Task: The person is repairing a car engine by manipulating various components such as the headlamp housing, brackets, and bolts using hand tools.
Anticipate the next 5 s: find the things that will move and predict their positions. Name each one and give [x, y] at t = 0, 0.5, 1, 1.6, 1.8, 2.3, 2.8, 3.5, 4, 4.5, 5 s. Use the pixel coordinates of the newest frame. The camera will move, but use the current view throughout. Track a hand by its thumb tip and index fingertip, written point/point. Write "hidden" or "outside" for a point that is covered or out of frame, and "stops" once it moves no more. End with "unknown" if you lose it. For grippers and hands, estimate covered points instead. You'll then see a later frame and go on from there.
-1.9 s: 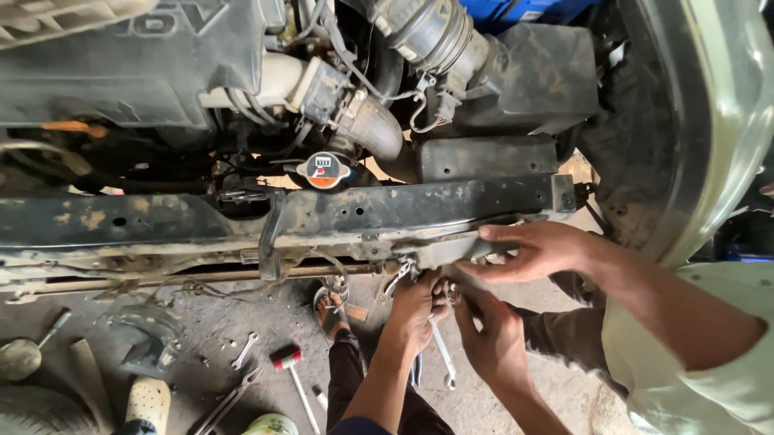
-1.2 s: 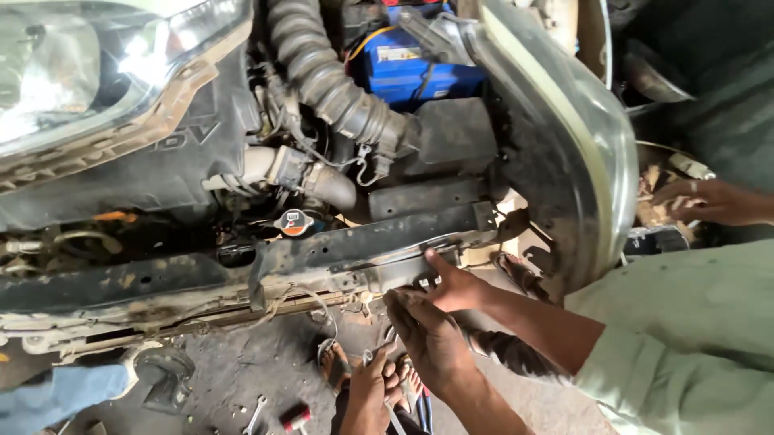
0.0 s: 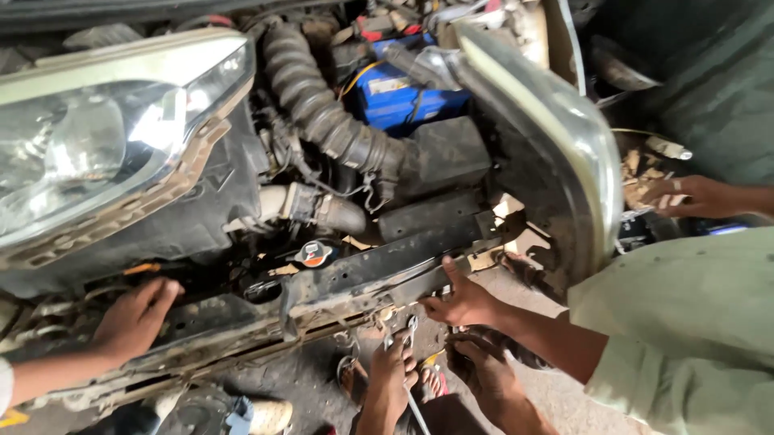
silver ring wrench: [409, 395] [444, 369] [466, 344] [466, 332] [467, 332] [469, 338] [456, 360] [456, 359] [458, 346] [453, 334] [452, 336]
left hand: [400, 335]/[411, 334] [435, 308]/[437, 317] [455, 284]/[451, 294] [455, 279]/[453, 286] [456, 282]/[454, 285] [456, 283]/[454, 292] [429, 312]/[450, 305] [428, 314]/[442, 302] [431, 293]/[437, 298] [428, 289]/[434, 291] [426, 290]/[435, 289]
right hand: [457, 282]/[423, 292] [479, 269]/[455, 285] [484, 290]/[483, 281] [464, 278]/[455, 266] [459, 275]/[462, 267] [453, 269]/[466, 270] [455, 274]/[471, 271] [442, 326]/[432, 315] [444, 281]/[441, 271] [445, 289]/[425, 277] [428, 286]/[434, 275]

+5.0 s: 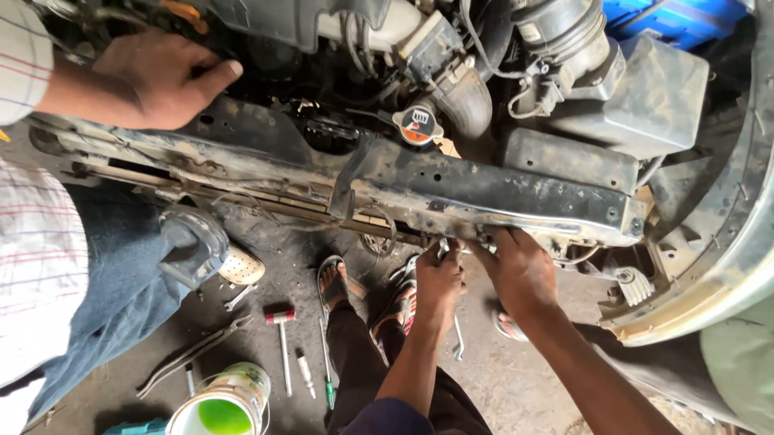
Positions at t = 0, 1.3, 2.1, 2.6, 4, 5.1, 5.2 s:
silver ring wrench: [453, 309] [449, 306] [448, 306] [446, 291] [447, 290] [436, 292] [442, 295]
right hand: [473, 242]/[488, 234] [478, 241]/[486, 228] [479, 237]/[490, 235] [476, 228]/[490, 221] [482, 225]/[489, 228] [489, 255]/[489, 250] [484, 260]/[481, 253]

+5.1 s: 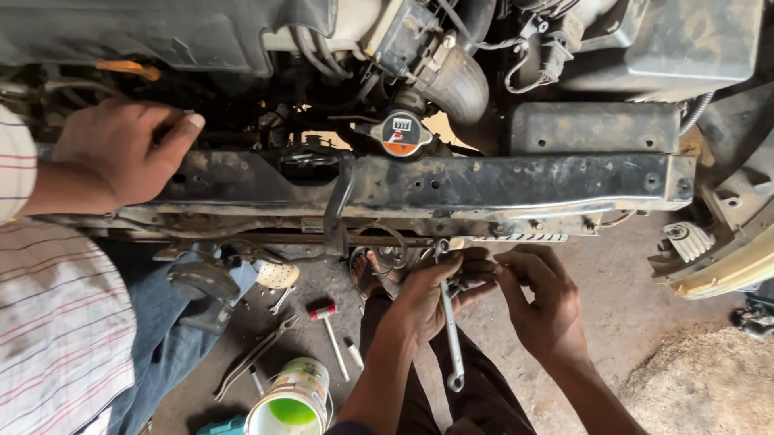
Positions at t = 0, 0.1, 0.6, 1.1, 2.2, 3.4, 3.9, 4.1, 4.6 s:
silver ring wrench: [450, 318] [457, 320] [464, 328] [450, 326] [428, 306] [439, 299] [433, 297] stops
handful of small bolts: [457, 286] [467, 288] [468, 306] [451, 304] hidden hidden hidden hidden hidden
left hand: [460, 255]/[484, 256] [466, 257]/[489, 257] [463, 263]/[496, 258] [442, 265]/[463, 276] [435, 250]/[442, 256] [432, 240]/[438, 239] [429, 236]/[437, 243] [430, 236]/[436, 243] [437, 240]/[443, 245]
right hand: [503, 270]/[502, 264] [498, 276]/[493, 268] [468, 299]/[467, 283] [459, 289]/[455, 276] [444, 247]/[440, 234] [439, 231]/[443, 221] [439, 232]/[447, 223] [440, 230]/[447, 217] [443, 226]/[455, 222]

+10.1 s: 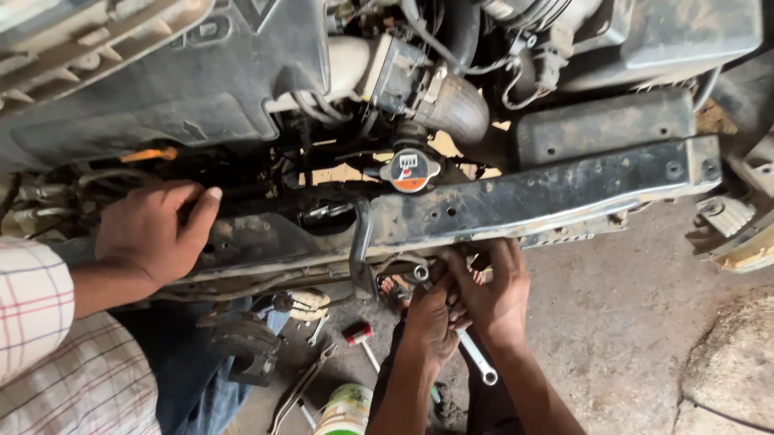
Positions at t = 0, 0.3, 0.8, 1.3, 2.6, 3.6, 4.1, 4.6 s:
silver ring wrench: [456, 326] [458, 327] [453, 329] [452, 330] [457, 330] [476, 238] [474, 223] [470, 216]
left hand: [456, 272]/[462, 268] [455, 272]/[460, 274] [450, 270]/[459, 265] [450, 268]/[458, 271] [466, 273]/[465, 285] [488, 242]/[460, 162] [498, 226]/[464, 164] [503, 224]/[467, 162]
right hand: [458, 253]/[470, 249] [457, 254]/[470, 248] [456, 251]/[472, 252] [460, 254]/[467, 248] [512, 234]/[524, 232] [515, 230]/[529, 234] [518, 235]/[524, 234] [513, 234]/[522, 240]

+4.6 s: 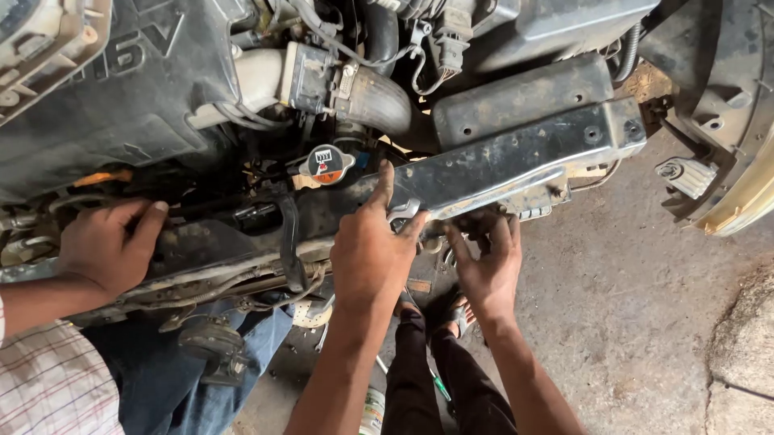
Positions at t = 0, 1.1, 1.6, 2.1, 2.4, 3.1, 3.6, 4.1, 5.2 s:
right hand: [455, 226]/[467, 230] [455, 225]/[464, 229] [459, 223]/[470, 223] [500, 218]/[508, 206] [488, 214]/[505, 217] [488, 216]/[501, 215] [489, 213]/[502, 217] [485, 210]/[499, 217] [487, 209]/[497, 208]

